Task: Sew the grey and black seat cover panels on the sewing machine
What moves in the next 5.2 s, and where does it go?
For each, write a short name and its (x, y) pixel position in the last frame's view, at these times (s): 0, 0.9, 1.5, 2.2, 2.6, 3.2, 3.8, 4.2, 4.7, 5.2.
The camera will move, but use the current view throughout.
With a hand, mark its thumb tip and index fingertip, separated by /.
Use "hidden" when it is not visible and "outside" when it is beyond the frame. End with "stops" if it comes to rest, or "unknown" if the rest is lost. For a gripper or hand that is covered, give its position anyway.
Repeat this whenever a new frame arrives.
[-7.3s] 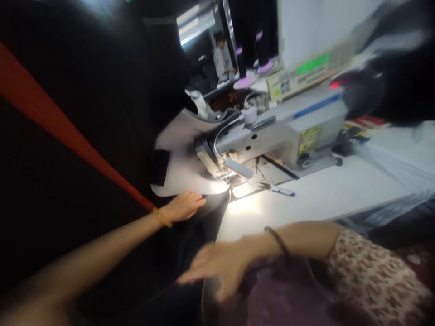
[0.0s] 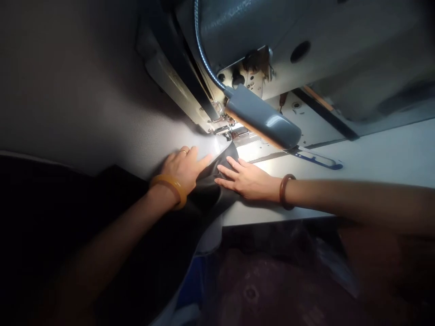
grey and black seat cover: (126, 181) (135, 183) (135, 181) (140, 181) (136, 181) (138, 186) (142, 182) (147, 180) (145, 180) (128, 229)
left hand: (194, 169)/(209, 157) (221, 167)/(226, 156) (223, 161)/(228, 152) (226, 164)/(232, 156) (226, 154)/(231, 148) (223, 171)/(229, 163) (227, 169)/(235, 169) (226, 165)/(234, 161) (222, 155)/(231, 150) unknown
right hand: (235, 186)/(215, 179) (227, 184)/(217, 178) (227, 177)/(221, 175) (228, 184)/(223, 177) (228, 176)/(224, 171) (231, 180)/(226, 175) (232, 180)/(229, 179) (231, 177)/(229, 176) (227, 166)/(226, 165) (213, 185)/(203, 177)

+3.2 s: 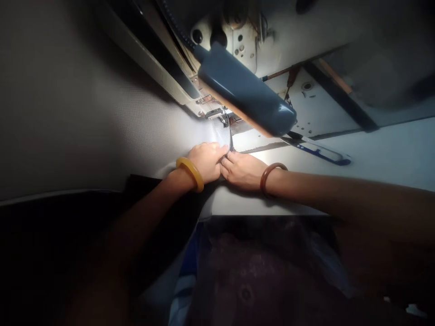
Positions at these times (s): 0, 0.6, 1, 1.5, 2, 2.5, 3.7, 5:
grey and black seat cover: (126, 172) (130, 168) (137, 167) (136, 166) (112, 214) (101, 177) (108, 181) (136, 174)
left hand: (217, 161)/(225, 153) (221, 158)/(231, 159) (221, 155)/(231, 150) (218, 144)/(229, 138) unknown
right hand: (225, 171)/(222, 165) (226, 171)/(224, 170) (226, 167)/(224, 166) (222, 156)/(222, 155) (204, 176)/(195, 167) (229, 191)/(232, 195) (215, 186)/(210, 183) (223, 179)/(220, 176)

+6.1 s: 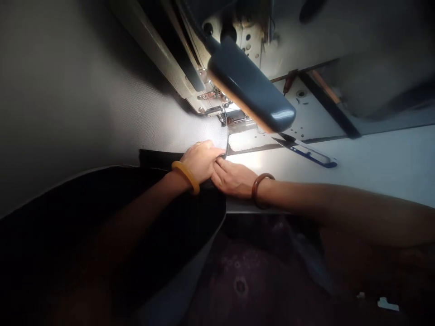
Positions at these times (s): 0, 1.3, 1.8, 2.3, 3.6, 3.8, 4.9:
grey and black seat cover: (129, 165) (123, 156) (120, 150) (108, 156) (126, 155) (120, 163) (139, 144)
left hand: (215, 157)/(223, 155) (214, 145)/(219, 145) (217, 142)/(220, 143) (205, 132)/(211, 126) unknown
right hand: (217, 174)/(211, 167) (222, 158)/(214, 158) (226, 153)/(223, 155) (221, 148)/(213, 145) (227, 159)/(221, 158) (227, 160)/(222, 159) (226, 164)/(207, 152)

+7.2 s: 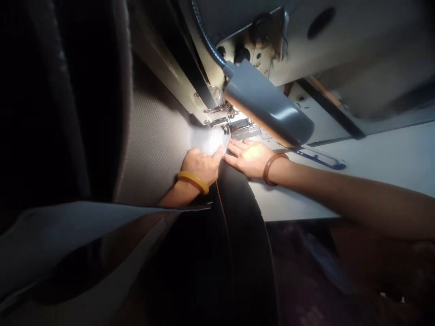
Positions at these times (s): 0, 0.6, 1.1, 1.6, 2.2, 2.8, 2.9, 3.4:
grey and black seat cover: (153, 177) (153, 175) (156, 177) (155, 187) (147, 183) (151, 185) (152, 185) (157, 189)
left hand: (216, 158)/(220, 148) (216, 156)/(222, 148) (223, 154)/(227, 145) (149, 183)/(149, 201) (209, 166)/(219, 149) (210, 165)/(221, 145) (213, 161)/(222, 143) (219, 161)/(225, 145)
right hand: (233, 159)/(226, 155) (232, 162)/(227, 158) (232, 157)/(226, 149) (236, 169)/(230, 166) (234, 166)/(227, 164) (233, 165)/(226, 163) (233, 165)/(226, 162) (233, 162)/(226, 158)

